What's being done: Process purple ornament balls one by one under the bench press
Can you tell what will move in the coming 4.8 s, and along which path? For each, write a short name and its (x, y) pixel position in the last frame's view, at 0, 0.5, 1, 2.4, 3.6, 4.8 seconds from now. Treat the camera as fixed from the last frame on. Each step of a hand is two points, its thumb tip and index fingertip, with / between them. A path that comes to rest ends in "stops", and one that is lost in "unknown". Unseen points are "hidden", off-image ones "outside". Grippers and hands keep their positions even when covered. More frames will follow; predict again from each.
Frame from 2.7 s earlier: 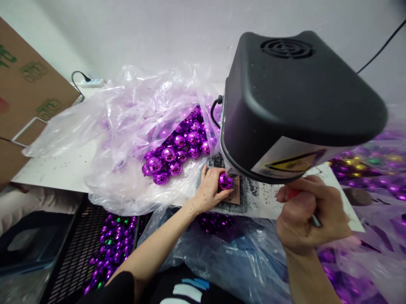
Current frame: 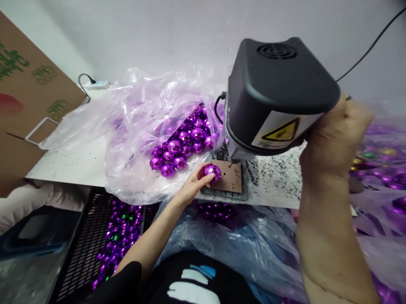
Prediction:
press lever with red grip: hidden hidden hidden (284, 182) hidden (305, 168)
purple ornament ball: (213, 173) (226, 172) (229, 171) (228, 172) hidden hidden
left hand: (214, 173)/(214, 163) (231, 178)/(227, 164) (234, 176)/(229, 163) (234, 176)/(229, 166) (205, 145)/(204, 139) (234, 178)/(229, 164)
right hand: (332, 81)/(304, 118) (318, 83)/(304, 117) (315, 93)/(307, 124) (274, 172)/(269, 177) (322, 95)/(304, 127) (300, 154)/(291, 156)

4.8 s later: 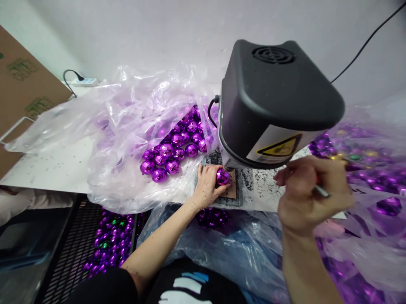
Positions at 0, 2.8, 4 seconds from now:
purple ornament ball: hidden (204, 175) (221, 176)
left hand: (228, 183)/(223, 169) (206, 169)/(205, 167) (229, 185)/(223, 169)
right hand: (296, 164)/(286, 166) (318, 91)/(297, 124) unknown

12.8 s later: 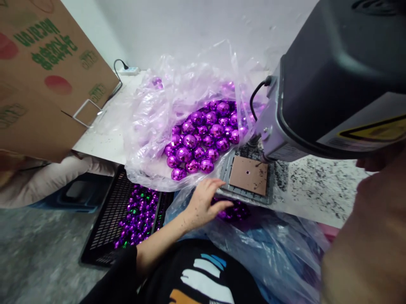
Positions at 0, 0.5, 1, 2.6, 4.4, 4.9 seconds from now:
purple ornament ball: hidden hidden (231, 167) (252, 169) (249, 187) hidden
left hand: (230, 204)/(226, 183) (210, 168)/(217, 157) (237, 170)/(234, 159) (259, 178)/(254, 161) (254, 197)/(253, 176) (199, 143)/(191, 130)

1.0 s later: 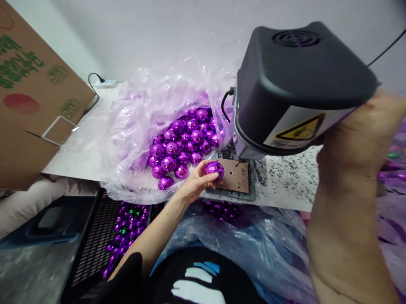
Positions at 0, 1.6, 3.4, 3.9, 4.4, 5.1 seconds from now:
purple ornament ball: (214, 171) (235, 171) (233, 189) hidden hidden hidden
purple ornament ball: hidden hidden hidden hidden (220, 172) (229, 171)
left hand: (219, 174)/(217, 163) (242, 179)/(236, 163) (239, 197)/(236, 178) (183, 151)/(174, 139) (226, 179)/(223, 160) (236, 175)/(229, 163)
right hand: (341, 68)/(324, 116) (354, 90)/(332, 128) (358, 109)/(311, 128) (356, 102)/(318, 129) unknown

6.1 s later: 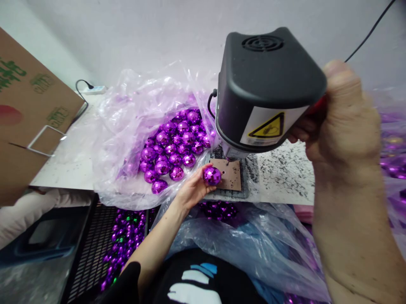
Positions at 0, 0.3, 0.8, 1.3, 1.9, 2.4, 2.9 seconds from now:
press lever with red grip: (317, 108) (316, 106) (316, 103) (320, 105) (321, 117) (283, 176) (278, 175)
purple ornament ball: (212, 176) (213, 170) (222, 167) (227, 170) stops
left hand: (203, 168)/(213, 164) (216, 174)/(213, 161) (225, 174)/(224, 161) (233, 176)/(227, 163) stops
right hand: (321, 72)/(319, 102) (323, 71)/(319, 104) (319, 74)/(313, 104) (321, 73)/(317, 100) (320, 93)/(297, 112) (287, 157)/(278, 171) (280, 165)/(275, 171)

